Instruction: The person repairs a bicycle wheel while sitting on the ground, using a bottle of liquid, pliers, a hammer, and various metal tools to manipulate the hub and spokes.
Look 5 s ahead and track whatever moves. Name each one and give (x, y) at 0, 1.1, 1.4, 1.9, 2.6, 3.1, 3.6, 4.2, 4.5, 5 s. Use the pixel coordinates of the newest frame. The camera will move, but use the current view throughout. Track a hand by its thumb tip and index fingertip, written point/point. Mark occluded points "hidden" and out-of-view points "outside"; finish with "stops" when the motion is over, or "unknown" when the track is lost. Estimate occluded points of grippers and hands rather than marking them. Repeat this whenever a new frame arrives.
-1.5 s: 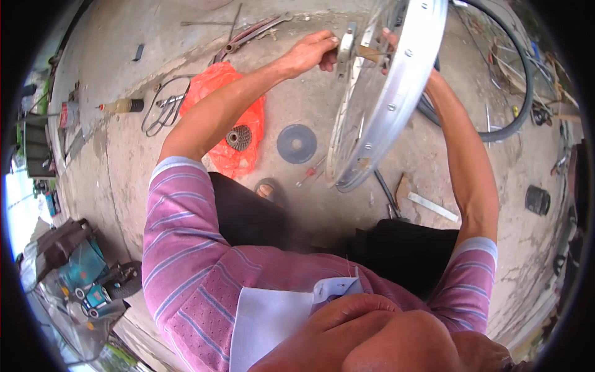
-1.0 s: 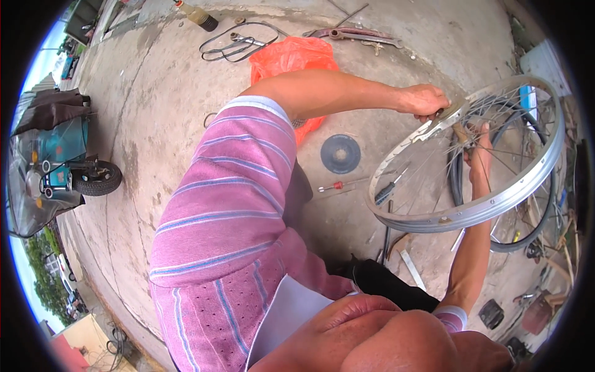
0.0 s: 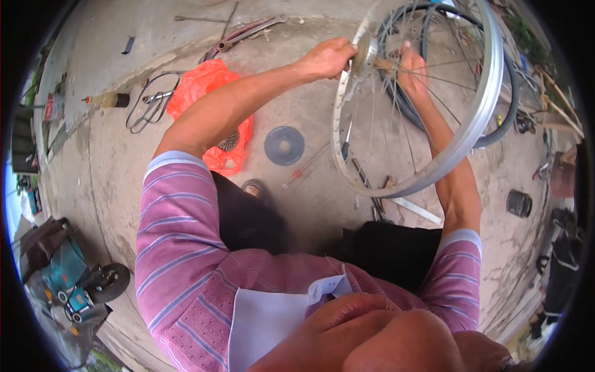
silver spoked bicycle wheel: (409, 79) (415, 89) (413, 87) (416, 85) (407, 67) (424, 80) (413, 100) (414, 91) (339, 67) (400, 70)
red plastic bag: (210, 112) (210, 112) (210, 112) (210, 112) (210, 112) (210, 112) (210, 114) (188, 110) (189, 105) (182, 104)
rusty freewheel sprocket: (229, 140) (229, 140) (229, 140) (229, 140) (229, 140) (229, 140) (216, 136) (203, 131) (196, 129) (198, 135)
left hand: (356, 47)/(348, 61) (353, 62)/(349, 59) (344, 55)/(344, 54) (347, 57)/(348, 51) (272, 58)/(269, 49) (167, 143)/(168, 140) (244, 142)/(250, 126) (215, 135)/(214, 122) (197, 133)/(198, 122) (133, 120)/(131, 129)
right hand: (405, 43)/(397, 53) (402, 41)/(395, 52) (400, 40)/(393, 50) (402, 42)/(394, 55) (405, 33)/(396, 47) (427, 33)/(423, 39) (417, 45)/(414, 41) (408, 33)/(402, 48) (385, 26)/(382, 39) (406, 33)/(404, 43)

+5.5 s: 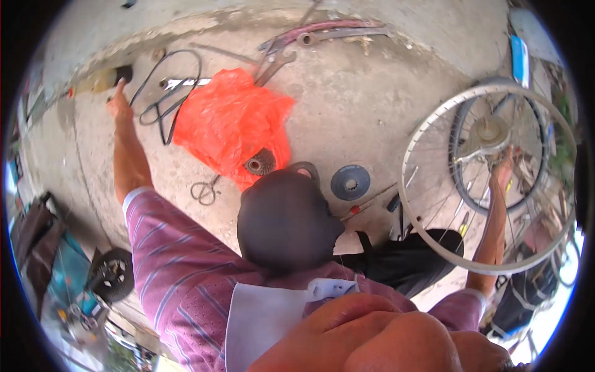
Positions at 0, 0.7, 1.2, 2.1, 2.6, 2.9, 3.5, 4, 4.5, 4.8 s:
silver spoked bicycle wheel: (488, 167) (483, 187) (486, 172) (467, 181) stops
oil bottle with red cap: (104, 80) (115, 63) (300, 0) (498, 176) (501, 170) (504, 175) (479, 154) (441, 139) (438, 151) (435, 149)
left hand: (122, 79)/(121, 91) (123, 57)/(111, 62) (264, 27)/outside (452, 113)/(478, 96) (450, 110)/(475, 86) (453, 110)/(480, 89) (420, 119)/(446, 83) (397, 136)/(410, 92) (399, 151)/(406, 111) (400, 156)/(403, 116)
right hand: (508, 148)/(504, 143) (506, 155)/(492, 157) (505, 132)/(490, 133) (495, 156)/(483, 147) (501, 152)/(484, 149) (496, 149)/(484, 142) (499, 149)/(484, 143) (501, 151)/(485, 147) (499, 146)/(486, 141) (499, 145)/(486, 139)

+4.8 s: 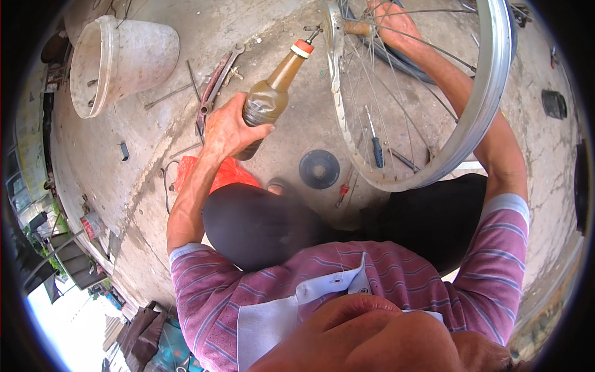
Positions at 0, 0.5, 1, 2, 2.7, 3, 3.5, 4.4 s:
silver spoked bicycle wheel: (407, 63) (416, 63) (399, 41) (417, 31) (388, 20) (387, 16) stops
oil bottle with red cap: (268, 97) (268, 96) (171, 136) (160, 179) (145, 188) stops
white plastic tool bucket: (122, 62) (122, 62) hidden hidden (130, 77) (113, 95) (126, 95) (138, 82)
left hand: (269, 127)/(249, 101) (273, 124)/(255, 100) (189, 136)/(171, 131) (168, 173)/(164, 179) (120, 49)/(112, 58) (144, 77)/(137, 86) (167, 89)/(158, 93) (175, 88)/(167, 93)
right hand: (368, 2)/(370, 14) outside/(380, 10) outside/(380, 11) outside outside/(378, 8) outside/(377, 3) outside outside

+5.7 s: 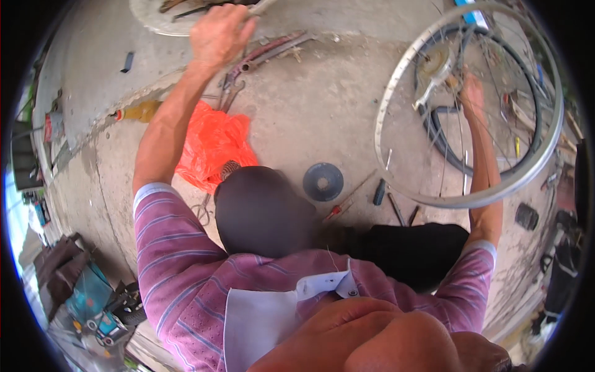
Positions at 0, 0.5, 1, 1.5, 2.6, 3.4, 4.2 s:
silver spoked bicycle wheel: (463, 98) (411, 132) (415, 98) (489, 122) (472, 122) (472, 122) (479, 130)
white plastic tool bucket: (195, 11) outside outside stops
yellow-handled pliers: (517, 146) (517, 146) (517, 146) (517, 146) (451, 155) (439, 106) (442, 110)
right hand: (464, 66)/(460, 72) (431, 55)/(433, 56) (425, 45)/(415, 52) (470, 182)/(473, 181) (445, 165)/(443, 165) (419, 114)/(420, 105) (425, 118)/(422, 102)

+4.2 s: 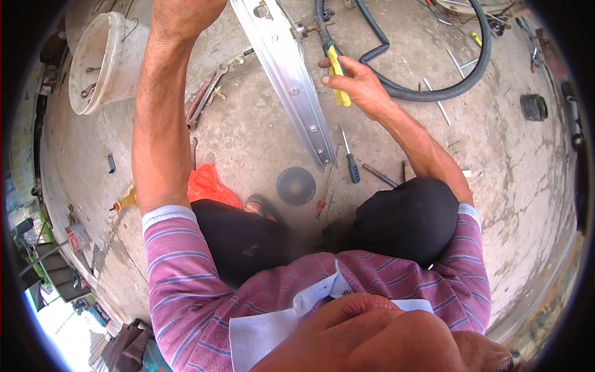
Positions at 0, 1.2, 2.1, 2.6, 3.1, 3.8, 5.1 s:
silver spoked bicycle wheel: (288, 60) (343, 56) (354, 39) (341, 25) (355, 22) stops
white plastic tool bucket: (107, 62) (107, 62) (128, 76) (133, 79) (133, 80) (141, 84) (159, 98)
yellow-handled pliers: (333, 61) (349, 78) (374, 68) (364, 71) (368, 65) stops
left hand: outside outside (220, 153)/(219, 147) (104, 75)/(102, 75) (145, 106)/(139, 109) (154, 113)/(148, 115) (183, 126)/(179, 119)
right hand: (324, 81)/(320, 67) (352, 94)/(347, 77) (383, 74)/(373, 63) (365, 74)/(363, 60) (375, 68)/(368, 58) (376, 69)/(365, 60) (377, 64)/(364, 59)

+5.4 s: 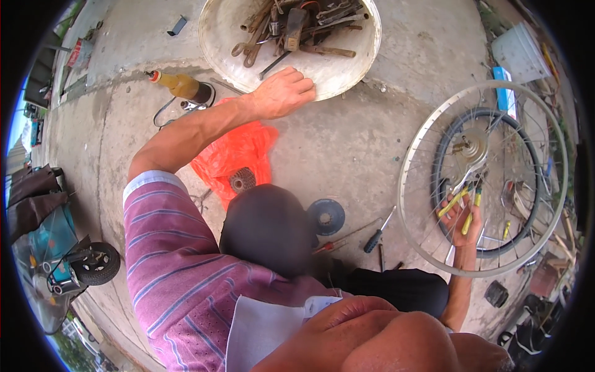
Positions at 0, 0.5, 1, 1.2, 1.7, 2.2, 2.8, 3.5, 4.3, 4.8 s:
silver spoked bicycle wheel: (480, 172) (482, 164) (480, 153) (480, 163) (479, 168) (478, 181) (475, 181) (481, 160) (476, 171) (481, 158)
white plastic tool bucket: (290, 39) (301, 18) (328, 5) outside stops
yellow-handled pliers: (467, 200) (466, 195) (462, 190) (458, 196) (454, 197) (450, 207) (448, 201) (461, 195) stops
open-ended steel wrench: hidden hidden hidden hidden hidden hidden outside (401, 28) (410, 86) hidden
left hand: (301, 98)/(309, 91) (296, 61)/(302, 53) outside outside outside outside outside outside outside unknown
right hand: (471, 205)/(462, 190) (470, 197)/(463, 183) (464, 191)/(461, 176) (462, 197)/(460, 184) (456, 197)/(453, 185) (453, 209)/(449, 195) (448, 203)/(446, 192) (462, 201)/(459, 182) (460, 201)/(456, 185) (462, 196)/(459, 180)

